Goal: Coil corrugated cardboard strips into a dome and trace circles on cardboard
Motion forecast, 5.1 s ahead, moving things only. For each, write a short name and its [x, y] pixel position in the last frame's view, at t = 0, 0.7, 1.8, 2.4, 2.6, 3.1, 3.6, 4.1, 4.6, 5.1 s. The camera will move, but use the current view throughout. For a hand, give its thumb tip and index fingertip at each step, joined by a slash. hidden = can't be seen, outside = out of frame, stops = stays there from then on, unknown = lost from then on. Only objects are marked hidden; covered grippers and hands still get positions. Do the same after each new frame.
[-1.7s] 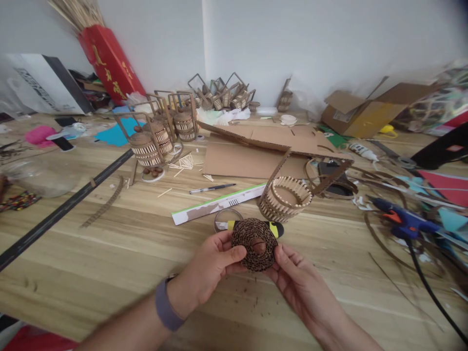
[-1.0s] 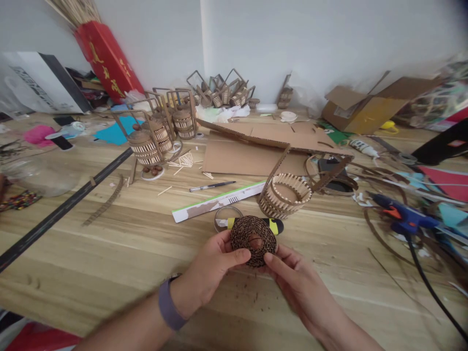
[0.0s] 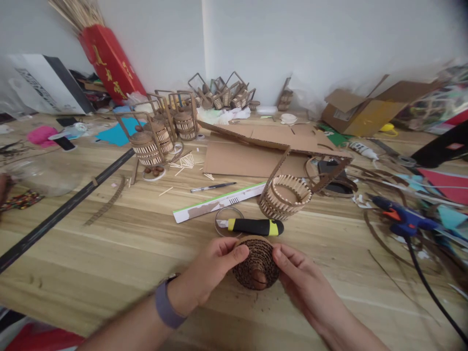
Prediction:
coiled cardboard dome lid: [256, 263] [254, 261] [259, 255] [259, 251] [257, 247] [254, 252] [255, 255] [274, 247] [301, 185] [298, 186]
left hand: [257, 247]/[263, 255] [256, 248]/[259, 253] [255, 252]/[258, 248] [254, 252]/[257, 244] [255, 255]/[255, 242] [256, 254]/[253, 240] [256, 253]/[251, 239] [273, 259]/[276, 246] [302, 178]/[297, 176] [298, 177]/[293, 176]
right hand: [271, 247]/[263, 261] [264, 254]/[254, 257] [274, 243]/[267, 249] [277, 240]/[263, 244] [275, 243]/[262, 243] [268, 251]/[254, 241] [266, 256]/[254, 248] [285, 247]/[269, 239] [303, 233]/[275, 239] [299, 237]/[270, 245]

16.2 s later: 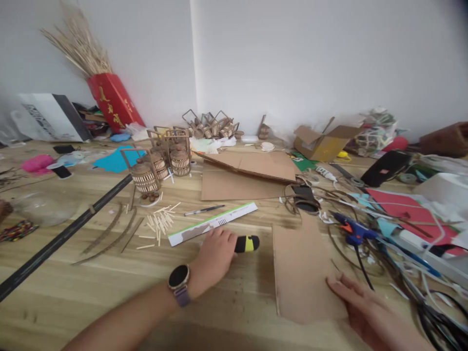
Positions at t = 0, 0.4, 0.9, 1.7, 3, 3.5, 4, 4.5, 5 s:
black and yellow utility knife: [240, 244] [223, 211] [215, 208] stops
notched flat cardboard piece: [305, 271] [262, 300] [247, 289] [262, 279] [258, 285] stops
white tape roll: hidden hidden hidden hidden [396, 247] [416, 263] [394, 261] [281, 248] [265, 274]
left hand: [235, 250]/[235, 242] [225, 219]/[226, 206] [218, 247]/[216, 251] [233, 288]/[248, 260] [238, 324]/[248, 286] [234, 332]/[250, 287] [235, 331]/[257, 288] [257, 279]/[264, 258] [261, 286]/[264, 295]
right hand: [324, 276]/[321, 273] [286, 308]/[280, 301] outside [340, 262]/[337, 268] [416, 243]/[418, 238] [430, 255]/[431, 251] [420, 253]/[418, 242] [302, 281]/[282, 275] [319, 265]/[308, 260]

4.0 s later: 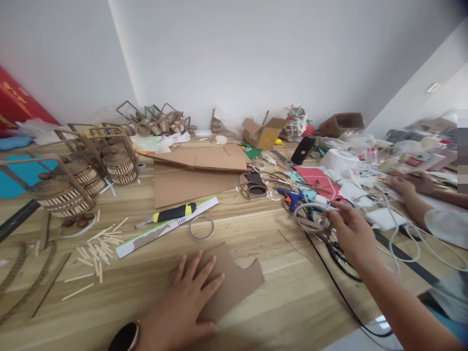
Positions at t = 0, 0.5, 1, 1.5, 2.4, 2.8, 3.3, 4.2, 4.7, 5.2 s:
notched flat cardboard piece: [222, 283] [222, 283] [222, 283] [213, 286] [216, 288] [216, 284] [216, 284] [221, 280] [228, 279] [225, 295]
white tape roll: [313, 217] [238, 237] [227, 266] [169, 280] [198, 289] [196, 287] [196, 292] [201, 290] [221, 267] [218, 280]
left hand: [208, 331]/[225, 278] [220, 275]/[225, 251] [223, 280]/[229, 287] [147, 320]/[162, 322] [191, 328]/[187, 269] [186, 326]/[186, 268] [189, 331]/[186, 270] [202, 321]/[200, 266] [225, 294]/[219, 249] [223, 314]/[213, 258]
right hand: [325, 208]/[324, 200] [257, 261]/[241, 261] [268, 240]/[260, 238] [239, 280]/[229, 267] [215, 303]/[203, 270] [208, 302]/[198, 261] [210, 305]/[199, 264] [229, 252]/[226, 250] [236, 246]/[229, 247] [231, 254]/[223, 256]

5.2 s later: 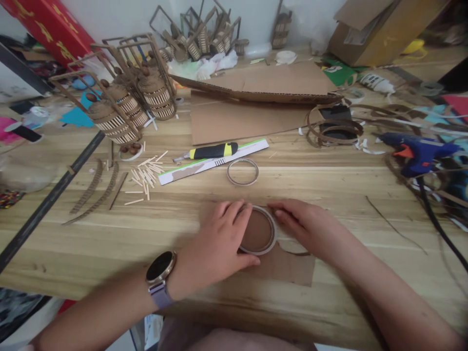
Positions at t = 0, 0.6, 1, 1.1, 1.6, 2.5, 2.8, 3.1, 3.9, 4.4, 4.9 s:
left hand: [257, 261]/[252, 207] [259, 260]/[254, 204] [216, 209]/[217, 191] [232, 228]/[231, 198] [256, 257]/[251, 206] [255, 253]/[250, 202] [255, 251]/[248, 202] [255, 249]/[249, 200] [255, 250]/[252, 204] [255, 252]/[249, 201] [256, 251]/[249, 201]
right hand: [278, 209]/[265, 208] [272, 215]/[262, 207] [267, 231]/[259, 206] [266, 239]/[257, 204] [272, 239]/[258, 194] [273, 236]/[260, 192] [272, 235]/[260, 190] [271, 234]/[259, 190] [278, 229]/[264, 190] [276, 229]/[263, 191] [274, 230]/[260, 200]

